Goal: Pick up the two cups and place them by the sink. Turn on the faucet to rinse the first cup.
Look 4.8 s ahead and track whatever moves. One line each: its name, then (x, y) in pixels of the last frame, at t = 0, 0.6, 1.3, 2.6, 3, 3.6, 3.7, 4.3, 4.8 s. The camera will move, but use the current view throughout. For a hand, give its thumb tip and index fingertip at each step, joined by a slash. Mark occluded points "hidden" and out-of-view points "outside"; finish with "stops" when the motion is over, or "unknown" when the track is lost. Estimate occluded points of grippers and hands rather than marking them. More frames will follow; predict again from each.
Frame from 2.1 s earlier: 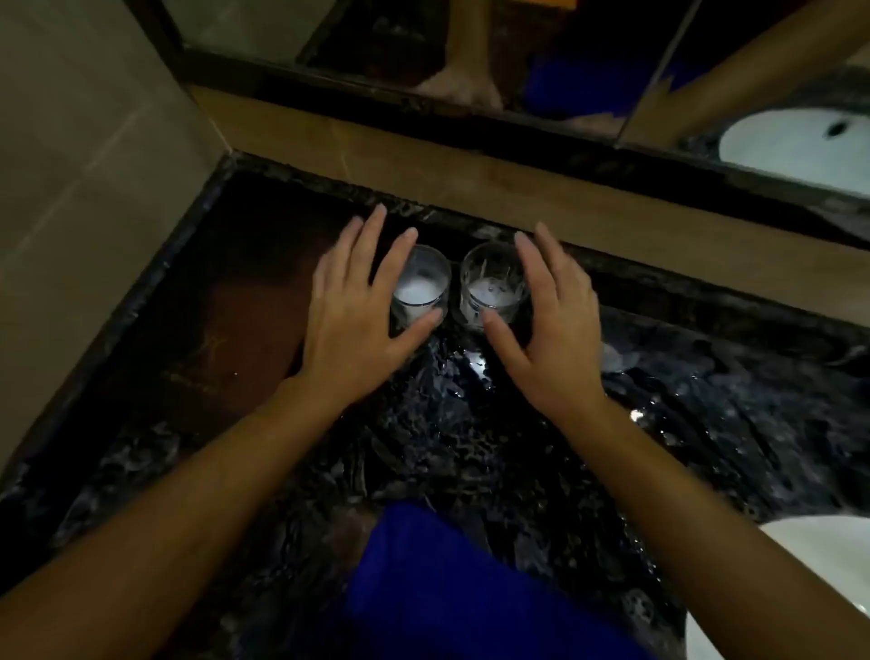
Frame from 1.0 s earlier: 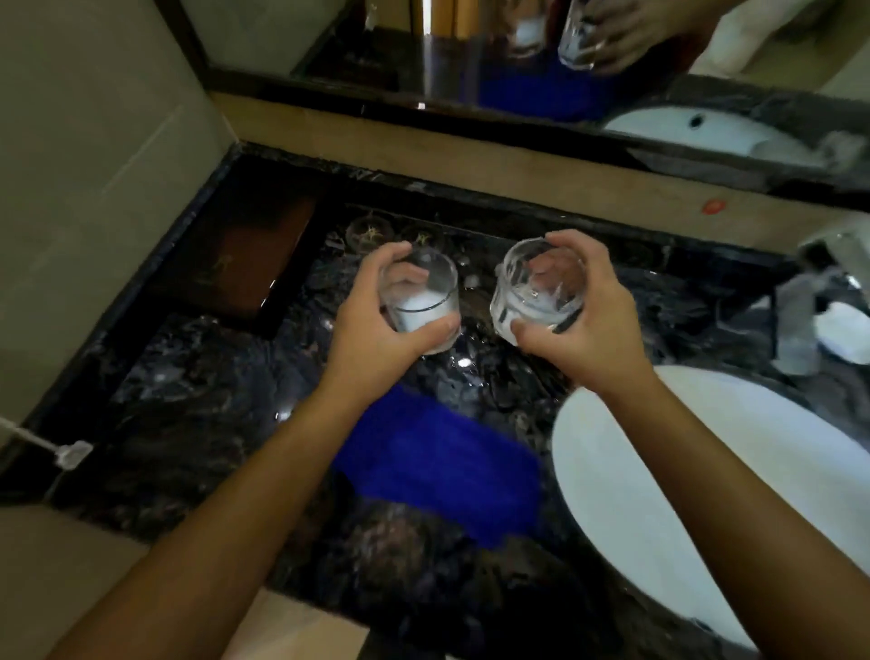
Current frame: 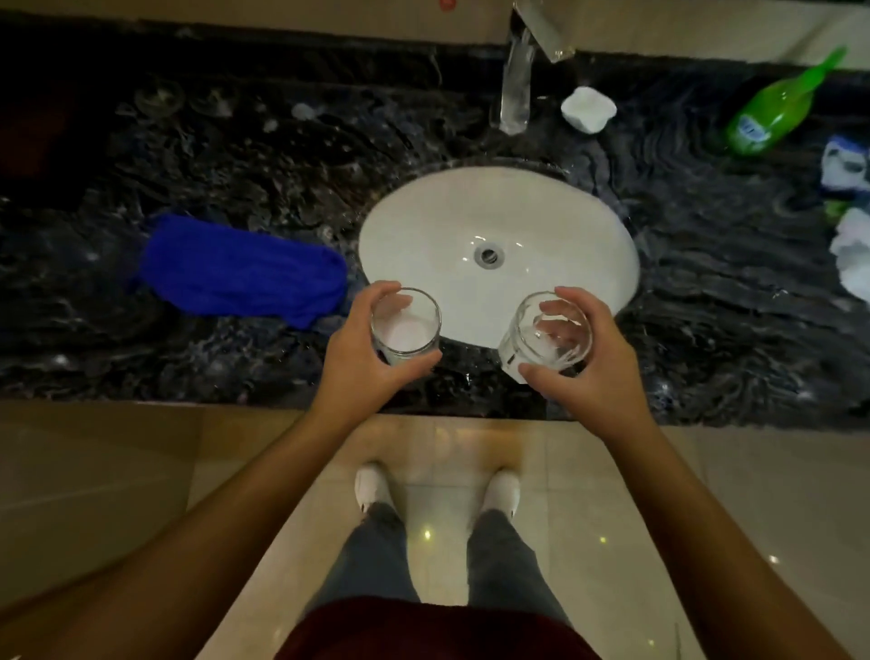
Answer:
faceted clear glass: (546, 336) (559, 369) (553, 368) (507, 211) (491, 181) (499, 183) (497, 184) (499, 179) (495, 201)
tall smooth clear glass: (406, 327) (450, 369) (443, 364) stops
chrome faucet lever: (542, 30) (542, 30) (542, 30) (542, 30) (537, 27) (548, 4) stops
left hand: (436, 356)/(399, 291) (478, 397)/(446, 336) (473, 391)/(433, 323) (533, 235)/(505, 189) (509, 202)/(488, 157) (514, 203)/(491, 157) (511, 207)/(492, 158) (520, 199)/(494, 160) (515, 197)/(507, 195)
right hand: (520, 370)/(555, 297) (545, 401)/(563, 337) (535, 403)/(552, 336) (607, 223)/(609, 188) (537, 76)/(547, 35) (551, 18)/(560, 3) (567, 42)/(584, 32) (490, 168)/(484, 182) (487, 172)/(483, 190)

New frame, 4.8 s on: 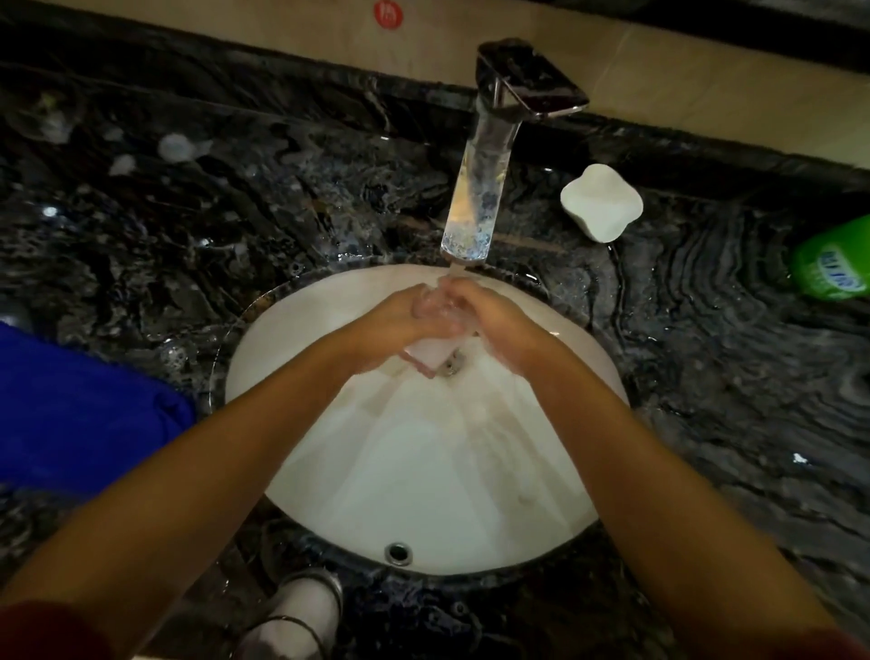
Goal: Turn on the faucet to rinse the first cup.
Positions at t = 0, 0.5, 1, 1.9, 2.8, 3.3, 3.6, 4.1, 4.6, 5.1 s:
faceted clear glass: (438, 331) (451, 321) (432, 338) (435, 338) (438, 329) (437, 335) (425, 338) (426, 332) (434, 332) (425, 353)
left hand: (465, 337)/(461, 315) (482, 320)/(462, 303) (438, 281)/(455, 310) (448, 286)/(460, 313) (431, 268)/(449, 295) (432, 273)/(458, 307) (418, 274)/(449, 308) (416, 267)/(452, 309) (442, 291)/(453, 316) (425, 293)/(460, 303)
right hand: (430, 289)/(420, 317) (463, 271)/(459, 297) (438, 291)/(437, 297) (455, 289)/(432, 304) (448, 265)/(435, 299) (449, 282)/(455, 308) (443, 293)/(456, 312) (442, 288)/(457, 309) (470, 291)/(452, 304) (425, 311)/(415, 285)

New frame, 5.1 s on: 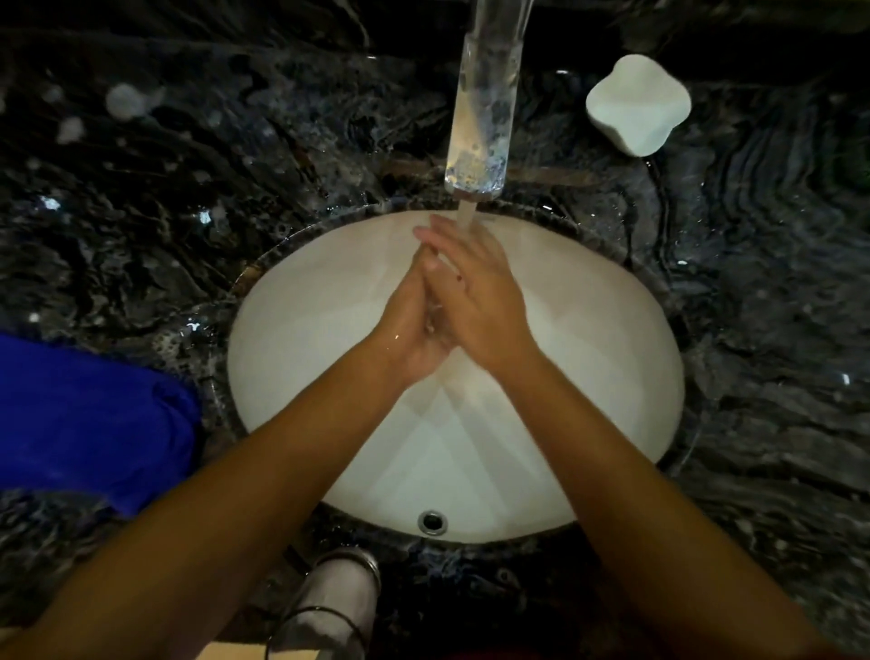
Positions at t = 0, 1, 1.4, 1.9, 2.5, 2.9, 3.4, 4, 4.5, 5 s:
faceted clear glass: (438, 310) (461, 280) (450, 289) (454, 275) (473, 273) (477, 261) (465, 272) (446, 269) (453, 242) (462, 245)
left hand: (431, 241)/(472, 248) (462, 242)/(472, 253) (422, 235)/(453, 242) (435, 222)/(458, 235) (448, 219)/(470, 229) (453, 214)/(468, 212) (457, 226)/(472, 241) (439, 240)/(459, 249) (425, 208)/(452, 208) (485, 219)/(449, 215)
right hand: (432, 262)/(418, 232) (484, 247)/(451, 249) (444, 233)/(427, 243) (459, 189)/(447, 229) (481, 237)/(471, 245) (464, 208)/(447, 241) (474, 222)/(475, 231) (461, 242)/(460, 228) (460, 224)/(472, 239) (472, 259)/(459, 276)

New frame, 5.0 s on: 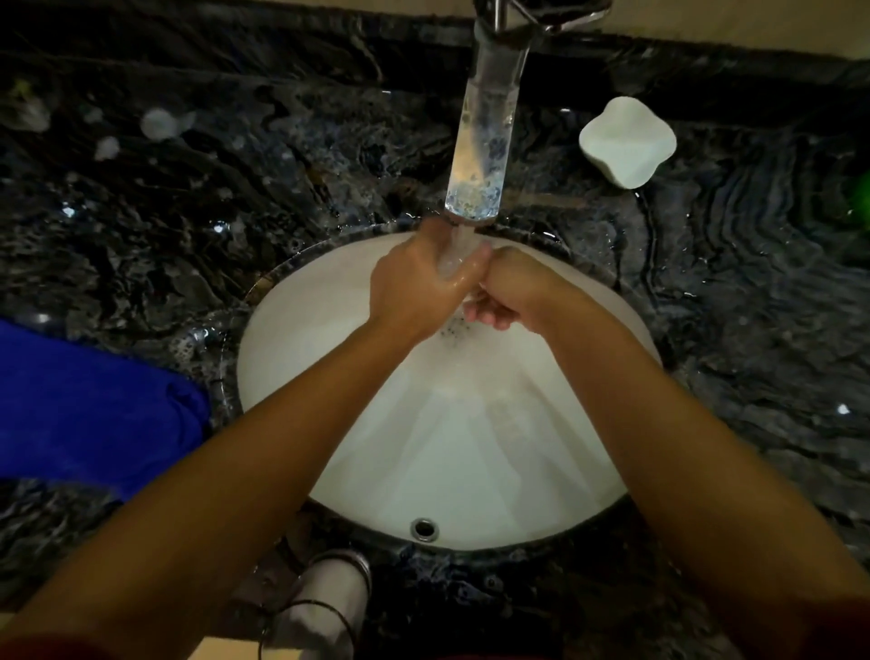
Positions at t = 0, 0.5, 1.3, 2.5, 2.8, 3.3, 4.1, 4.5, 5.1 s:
faceted clear glass: (462, 265) (461, 312) (435, 297) (463, 295) (453, 276) (446, 274) (470, 300) (475, 279) (467, 268)
left hand: (484, 243)/(451, 237) (455, 225)/(480, 270) (425, 248)/(458, 260) (452, 256)/(457, 255) (432, 239)/(457, 261) (417, 231)/(455, 252) (488, 251)/(489, 260) (463, 234)/(454, 224) (436, 219)/(443, 223)
right hand: (472, 279)/(459, 294) (441, 273)/(439, 256) (424, 264)/(424, 272) (476, 258)/(454, 265) (457, 266)/(463, 246) (438, 245)/(451, 246) (477, 228)/(429, 262) (479, 235)/(458, 231) (463, 210)/(435, 226)

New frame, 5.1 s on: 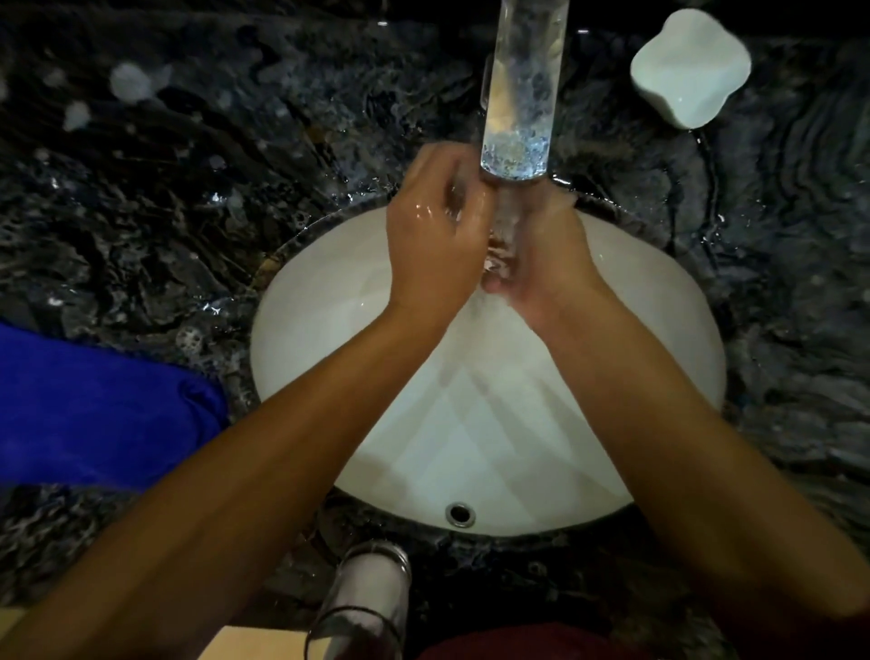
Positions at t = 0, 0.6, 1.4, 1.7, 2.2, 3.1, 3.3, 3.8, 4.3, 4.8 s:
faceted clear glass: (500, 238) (484, 256) (474, 215) (476, 230) (468, 226) (499, 233) (484, 258) (474, 249) (477, 256) (482, 244)
left hand: (464, 181)/(471, 186) (461, 202)/(499, 231) (421, 178)/(451, 174) (476, 173)/(443, 180) (461, 182)/(492, 191) (476, 214)/(511, 261) (480, 195)/(465, 216) (451, 213)/(487, 235) (454, 219)/(486, 246) (460, 192)/(468, 210)
right hand: (494, 168)/(461, 190) (495, 259)/(516, 207) (471, 251)/(482, 258) (505, 221)/(488, 228) (467, 220)/(470, 173) (482, 226)/(497, 194) (499, 203)/(482, 217) (512, 184)/(513, 222) (502, 191)/(500, 217) (503, 198)/(493, 218)

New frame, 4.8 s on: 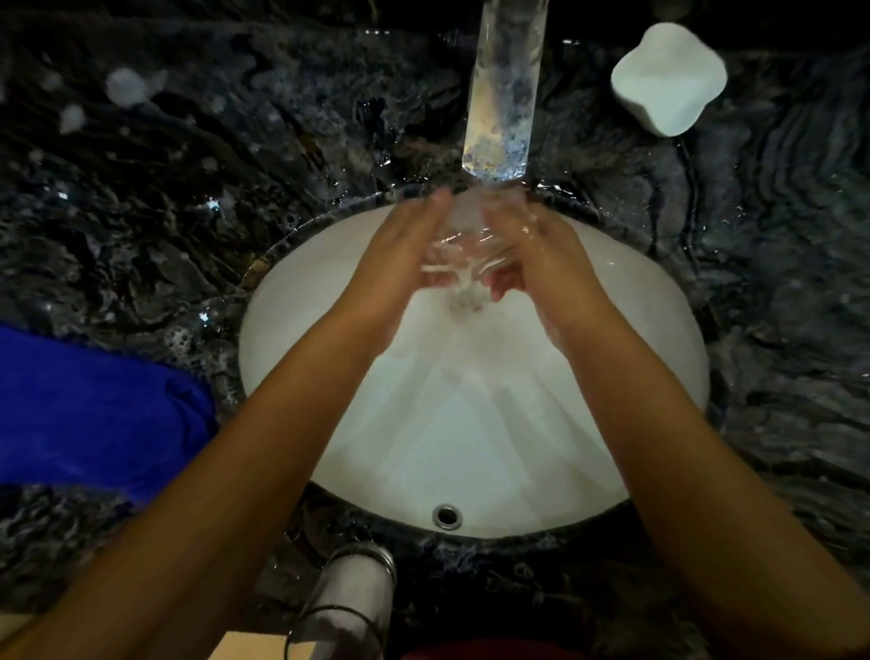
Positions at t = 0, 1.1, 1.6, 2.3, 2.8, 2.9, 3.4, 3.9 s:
faceted clear glass: (469, 245) (461, 275) (443, 271) (405, 370) (359, 432) (349, 460) (205, 546) (66, 649)
left hand: (446, 193)/(456, 212) (454, 237)/(501, 279) (453, 262)/(464, 268) (458, 375)/(424, 286) (367, 383)/(347, 368) (341, 401)/(312, 420) (227, 530)/(193, 545) (135, 650)/(97, 657)
right hand: (488, 200)/(481, 220) (507, 199)/(495, 257) (504, 237)/(479, 230) (426, 323)/(416, 334) (355, 343)/(355, 343) (337, 361)/(328, 368) (293, 499)/(196, 422) (346, 634)/(289, 598)

